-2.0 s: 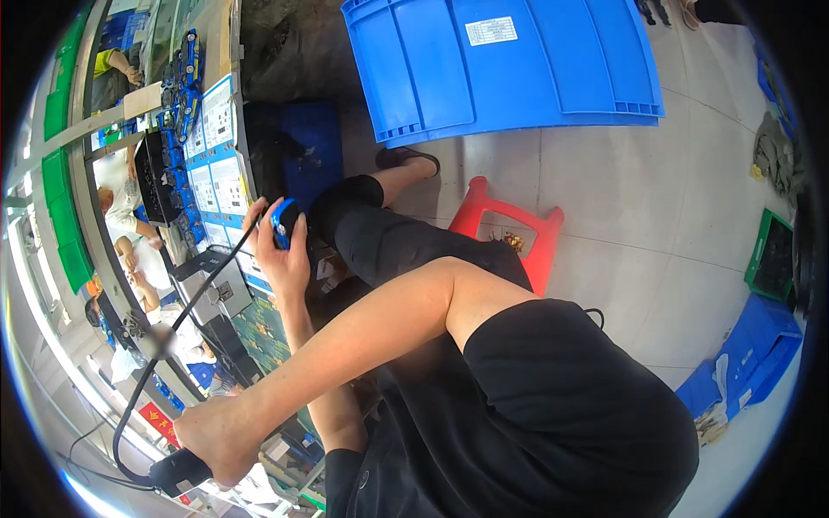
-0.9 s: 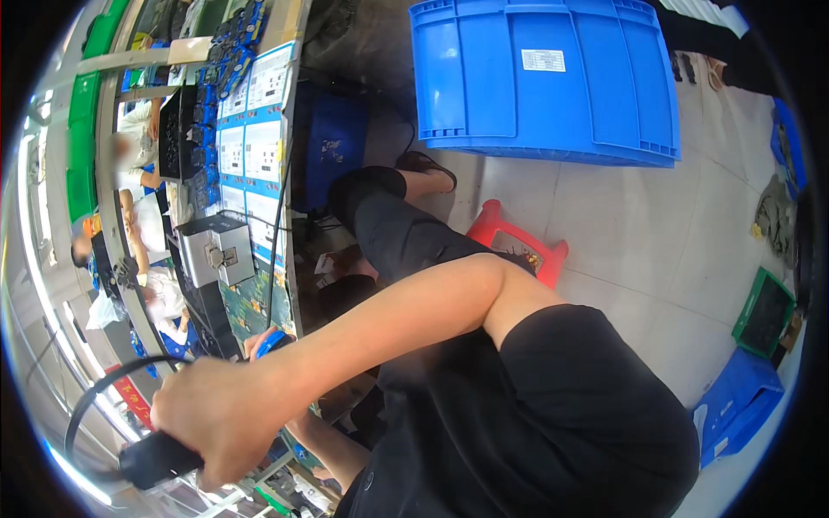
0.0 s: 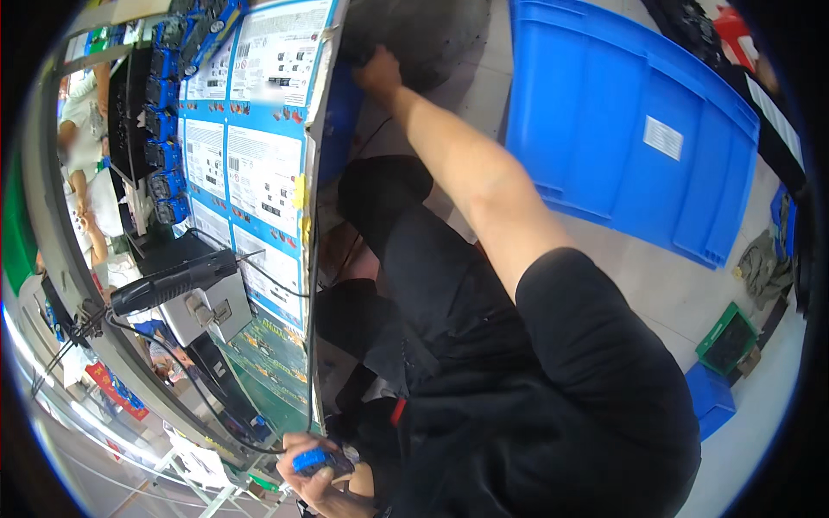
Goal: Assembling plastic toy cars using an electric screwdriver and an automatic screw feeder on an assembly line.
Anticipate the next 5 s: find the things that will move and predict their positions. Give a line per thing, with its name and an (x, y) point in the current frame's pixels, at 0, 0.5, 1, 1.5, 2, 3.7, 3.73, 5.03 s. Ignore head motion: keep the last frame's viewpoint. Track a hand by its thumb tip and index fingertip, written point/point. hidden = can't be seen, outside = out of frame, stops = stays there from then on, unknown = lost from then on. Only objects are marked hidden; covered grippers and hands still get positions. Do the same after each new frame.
blue toy car with black underside: (321, 462) (299, 458) (299, 431) (297, 442) (309, 395) (301, 414) (302, 410) (323, 397)
left hand: (329, 476)/(313, 445) (306, 462)/(302, 435) (302, 446)/(298, 414) (299, 455)/(285, 422) (303, 392)/(289, 357) (297, 422)/(300, 399) (298, 420)/(302, 396) (308, 410)/(316, 387)
right hand: (351, 66)/(373, 47) (260, 139)/(265, 123) (325, 60)/(329, 37) (353, 102)/(359, 93) (390, 139)/(387, 137) (296, 149)/(307, 150) (299, 146)/(310, 147) (341, 96)/(333, 103)

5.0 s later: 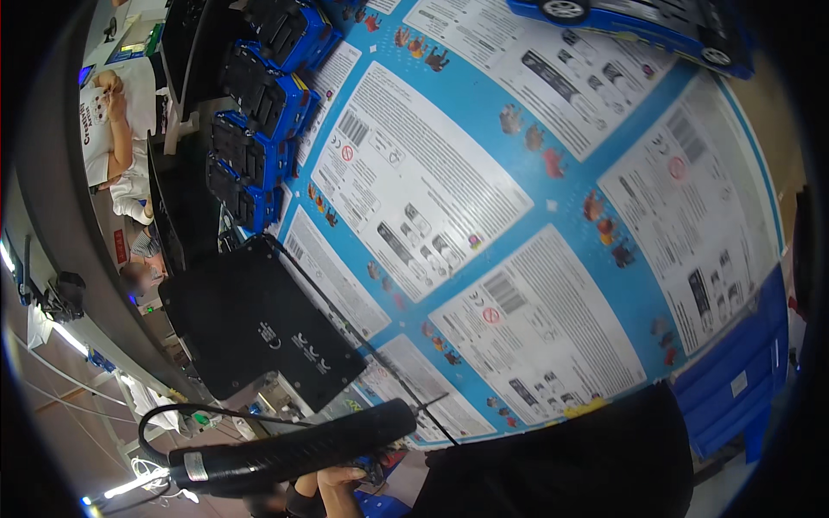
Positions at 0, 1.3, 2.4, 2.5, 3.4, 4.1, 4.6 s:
black electric screwdriver: (295, 451) (278, 427) outside outside (203, 484) outside outside
blue toy car with black underside: (380, 464) (353, 440) (363, 439) (362, 438) (345, 431) (350, 420) (350, 421)
left hand: (360, 475)/(370, 448) (333, 429)/(333, 417) (341, 430)/(344, 412) (342, 429)/(344, 411) (332, 427)/(325, 404) (338, 424)/(322, 382) (339, 424)/(322, 385)
right hand: (520, 119)/(503, 117) (298, 422)/(293, 382) (199, 516)/outside (192, 504)/(181, 507) (203, 456)/(205, 443) outside outside

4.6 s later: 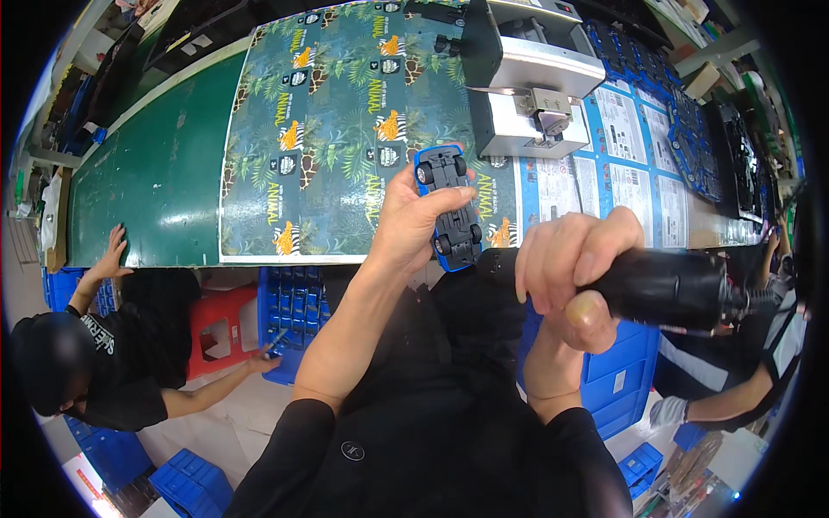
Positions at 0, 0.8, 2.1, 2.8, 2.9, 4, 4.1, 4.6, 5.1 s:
black electric screwdriver: (611, 281) (597, 291) (590, 296) (608, 190) (604, 184) (610, 198) (612, 197) (664, 209) (629, 184)
blue toy car with black underside: (448, 207) (433, 202) (433, 203) (435, 211) (434, 208) (468, 226) (479, 229) (478, 217) (254, 168)
left hand: (471, 192)/(459, 151) (471, 192)/(463, 153) (467, 189)/(462, 155) (473, 192)/(469, 178) (474, 193)/(471, 178) (482, 212)/(481, 196) (481, 212)/(483, 196) (398, 144)/(464, 159) (292, 204)/(282, 134)
right hand: (563, 319)/(595, 260) (595, 367)/(604, 290) (540, 376)/(565, 319) (591, 194)/(591, 153) (603, 200)/(601, 150) (517, 232)/(557, 194) (526, 219)/(562, 189) (648, 209)/(657, 185) (609, 166)/(615, 145)

